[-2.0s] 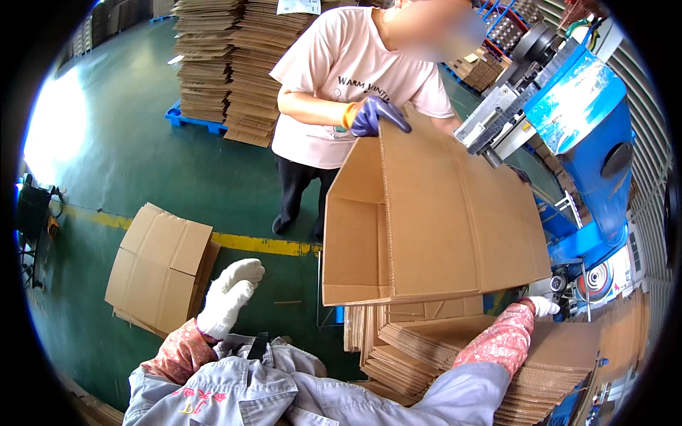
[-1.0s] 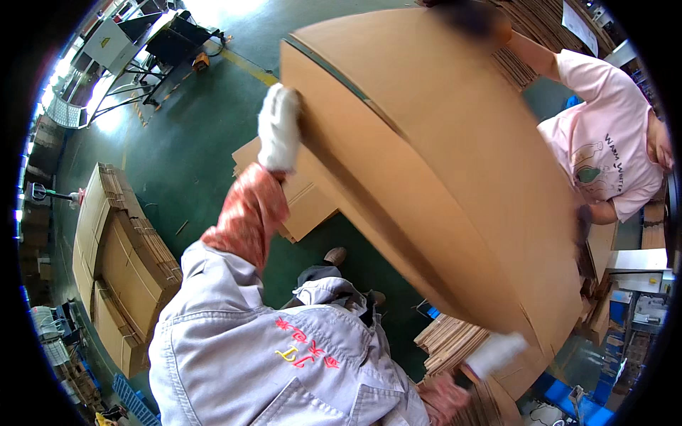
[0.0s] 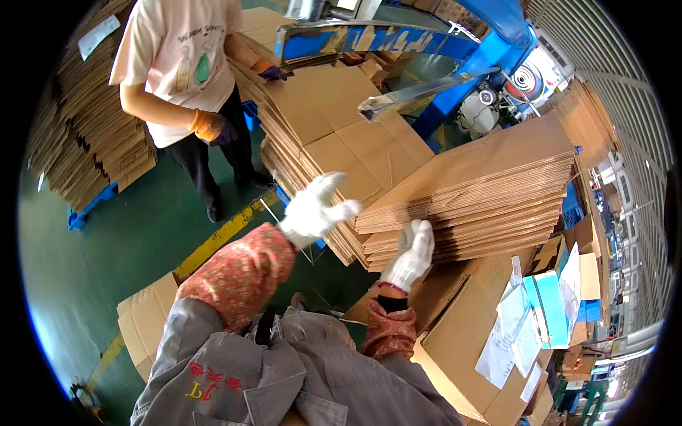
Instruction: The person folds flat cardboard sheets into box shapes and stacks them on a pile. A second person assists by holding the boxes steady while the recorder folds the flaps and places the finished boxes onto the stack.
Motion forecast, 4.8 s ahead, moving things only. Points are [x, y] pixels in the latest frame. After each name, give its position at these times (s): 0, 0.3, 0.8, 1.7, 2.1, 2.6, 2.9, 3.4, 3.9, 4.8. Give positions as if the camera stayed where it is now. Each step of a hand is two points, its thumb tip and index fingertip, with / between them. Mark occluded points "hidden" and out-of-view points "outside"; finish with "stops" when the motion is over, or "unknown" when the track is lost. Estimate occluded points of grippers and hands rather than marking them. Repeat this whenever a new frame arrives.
brown cardboard box: [400, 181] [410, 173] [369, 165] [344, 121] [320, 113] [306, 138] [309, 146] [311, 136] [320, 112] [271, 139]
left hand: [350, 207]/[333, 178] [442, 221]/[428, 177] [408, 229]/[406, 209] [302, 132]/[322, 132] [264, 90]/[292, 95] [310, 178]/[311, 163] [331, 203]/[338, 192] [264, 214]/[266, 194] [254, 319]/[250, 313] [218, 330]/[198, 284]
right hand: [424, 230]/[423, 222] [413, 234]/[415, 226] [429, 234]/[422, 221] [370, 110]/[378, 86] [352, 75]/[355, 57] [475, 116]/[467, 105] [453, 165]/[432, 152] [455, 181]/[434, 168] [465, 170]/[453, 153] [469, 110]/[444, 94]

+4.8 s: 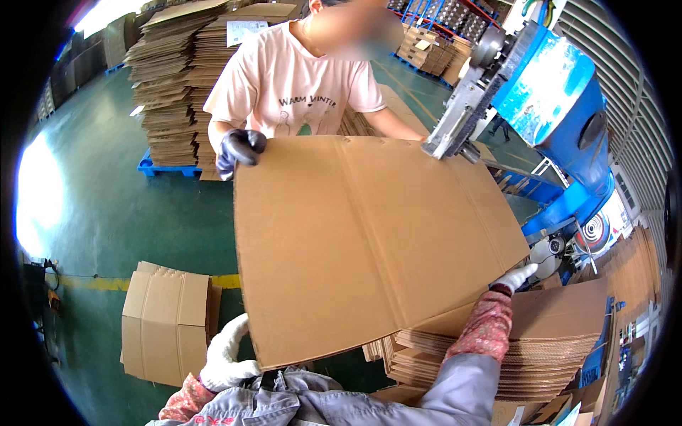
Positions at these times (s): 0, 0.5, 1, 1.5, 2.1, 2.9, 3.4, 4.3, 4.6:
brown cardboard box: [368, 240] [191, 273] [172, 312] stops
brown cardboard box: hidden [441, 303] [441, 303] [441, 303] [430, 283] [430, 251] [413, 249] stops
left hand: [259, 369]/[253, 323] [110, 322]/[97, 316] [221, 356]/[211, 347] [393, 336]/[392, 310] [408, 390]/[423, 338] [427, 286]/[435, 287] [351, 200]/[393, 229] [312, 278]/[331, 289] [252, 299]/[268, 311]
right hand: [533, 266]/[518, 246] [297, 313]/[303, 302] [376, 349]/[371, 348] [404, 366]/[398, 362] [467, 382]/[466, 358] [473, 270]/[489, 242] [462, 216]/[470, 202] [513, 336]/[493, 338] [446, 328]/[431, 330]

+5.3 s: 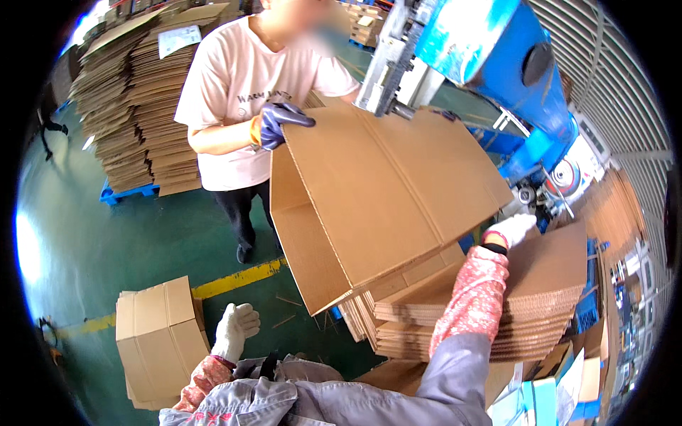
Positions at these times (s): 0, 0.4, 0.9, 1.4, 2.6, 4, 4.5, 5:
brown cardboard box: [378, 197] [349, 200] [266, 222] [154, 339] stops
brown cardboard box: hidden hidden hidden [402, 274] [402, 274] [391, 208] [374, 214] [374, 214]
left hand: [231, 304]/[251, 309] [217, 324]/[227, 314] [207, 377]/[200, 355] [137, 397]/[134, 405] [211, 343]/[209, 339] [353, 242]/[368, 246] [329, 251]/[333, 239] [283, 315]/[286, 303]
right hand: [531, 219]/[522, 218] [528, 220]/[514, 218] [462, 220]/[446, 207] [248, 357]/[258, 343] [382, 335]/[376, 329] [402, 211]/[415, 182] [482, 212]/[476, 188] [525, 259]/[513, 239]

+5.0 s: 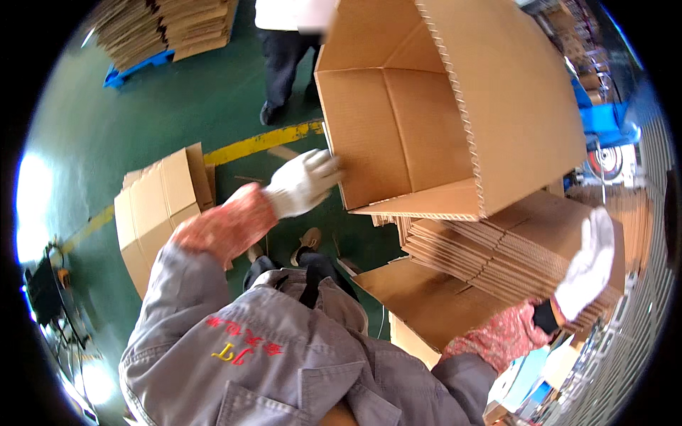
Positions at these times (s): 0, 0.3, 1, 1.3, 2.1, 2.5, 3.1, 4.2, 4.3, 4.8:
brown cardboard box: [448, 112] [448, 112] [459, 84] [426, 72] [190, 155] [157, 228] stops
brown cardboard box: hidden hidden hidden hidden hidden [467, 178] [467, 178] [465, 101] [469, 103] [457, 109]
left hand: [327, 195]/[334, 181] [263, 275]/[259, 267] [323, 235]/[315, 206] [301, 264]/[285, 206] [89, 304]/[84, 300] [196, 283]/[184, 282] [292, 187]/[278, 161] [530, 219]/[524, 200] [519, 187]/[509, 188] [497, 122]/[501, 141]
right hand: [612, 245]/[606, 216] [593, 210]/[593, 197] [598, 192]/[593, 183] [587, 188]/[571, 182] [380, 170]/[388, 161] [339, 226]/[338, 232] [456, 249]/[448, 239] [559, 185]/[570, 168] [552, 171]/[569, 150] [538, 134]/[549, 100]

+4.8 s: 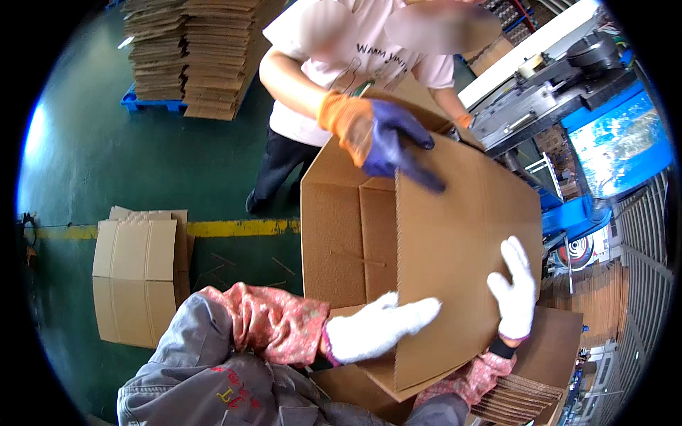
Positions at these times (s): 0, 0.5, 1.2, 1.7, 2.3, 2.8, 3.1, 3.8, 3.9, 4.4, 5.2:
brown cardboard box: [426, 245] [427, 239] [427, 239] [427, 239] [416, 208] [361, 220] [194, 222] [140, 277] stops
brown cardboard box: hidden hidden hidden hidden hidden hidden hidden [427, 303] [427, 303] [427, 303] [418, 277]
left hand: [438, 301]/[445, 304] [385, 255]/[390, 233] [260, 327]/[261, 308] [278, 333]/[276, 310] [276, 360]/[268, 307] [259, 399]/[250, 353] [86, 315]/[71, 303] [170, 333]/[162, 322] [177, 317]/[170, 303] [296, 336]/[296, 304] [417, 386]/[433, 362]
right hand: [491, 281]/[507, 249] [561, 303]/[563, 276] [506, 358]/[502, 336] [537, 322]/[534, 306] [533, 306]/[526, 291] [487, 281]/[482, 260] [297, 322]/[309, 314] [321, 350]/[320, 355] [333, 351]/[330, 357] [401, 361]/[394, 357] [452, 363]/[453, 344]

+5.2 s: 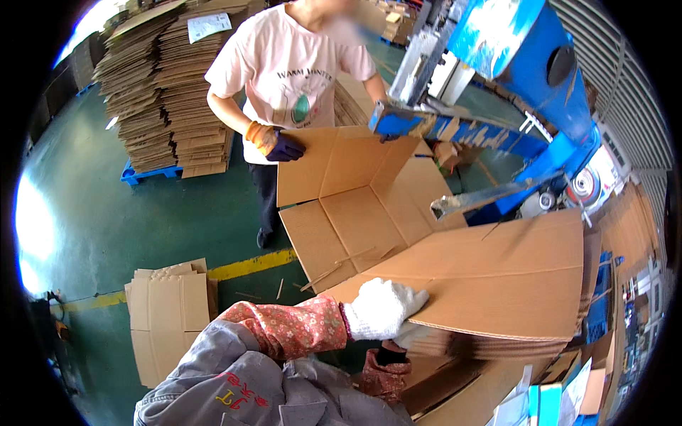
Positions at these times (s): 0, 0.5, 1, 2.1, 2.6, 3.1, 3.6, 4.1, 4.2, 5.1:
brown cardboard box: [410, 245] [412, 207] [405, 224] [396, 208] [396, 208] [396, 208] [368, 194] [231, 219] [181, 246] [162, 315]
left hand: [413, 324]/[421, 294] [398, 253]/[408, 252] [337, 197]/[356, 198] [258, 330]/[257, 324] [367, 264]/[377, 254] [279, 288]/[283, 282] [194, 328]/[195, 298] [169, 339]/[160, 318] [115, 322]/[107, 310] [220, 304]/[211, 292]
right hand: [454, 300]/[452, 284] [472, 233]/[479, 212] [483, 188]/[484, 174] [506, 333]/[522, 296] [521, 416]/[542, 377] [606, 305]/[596, 266] [531, 211]/[529, 208] [454, 222]/[436, 209] [380, 242]/[366, 233] [387, 337]/[384, 335]

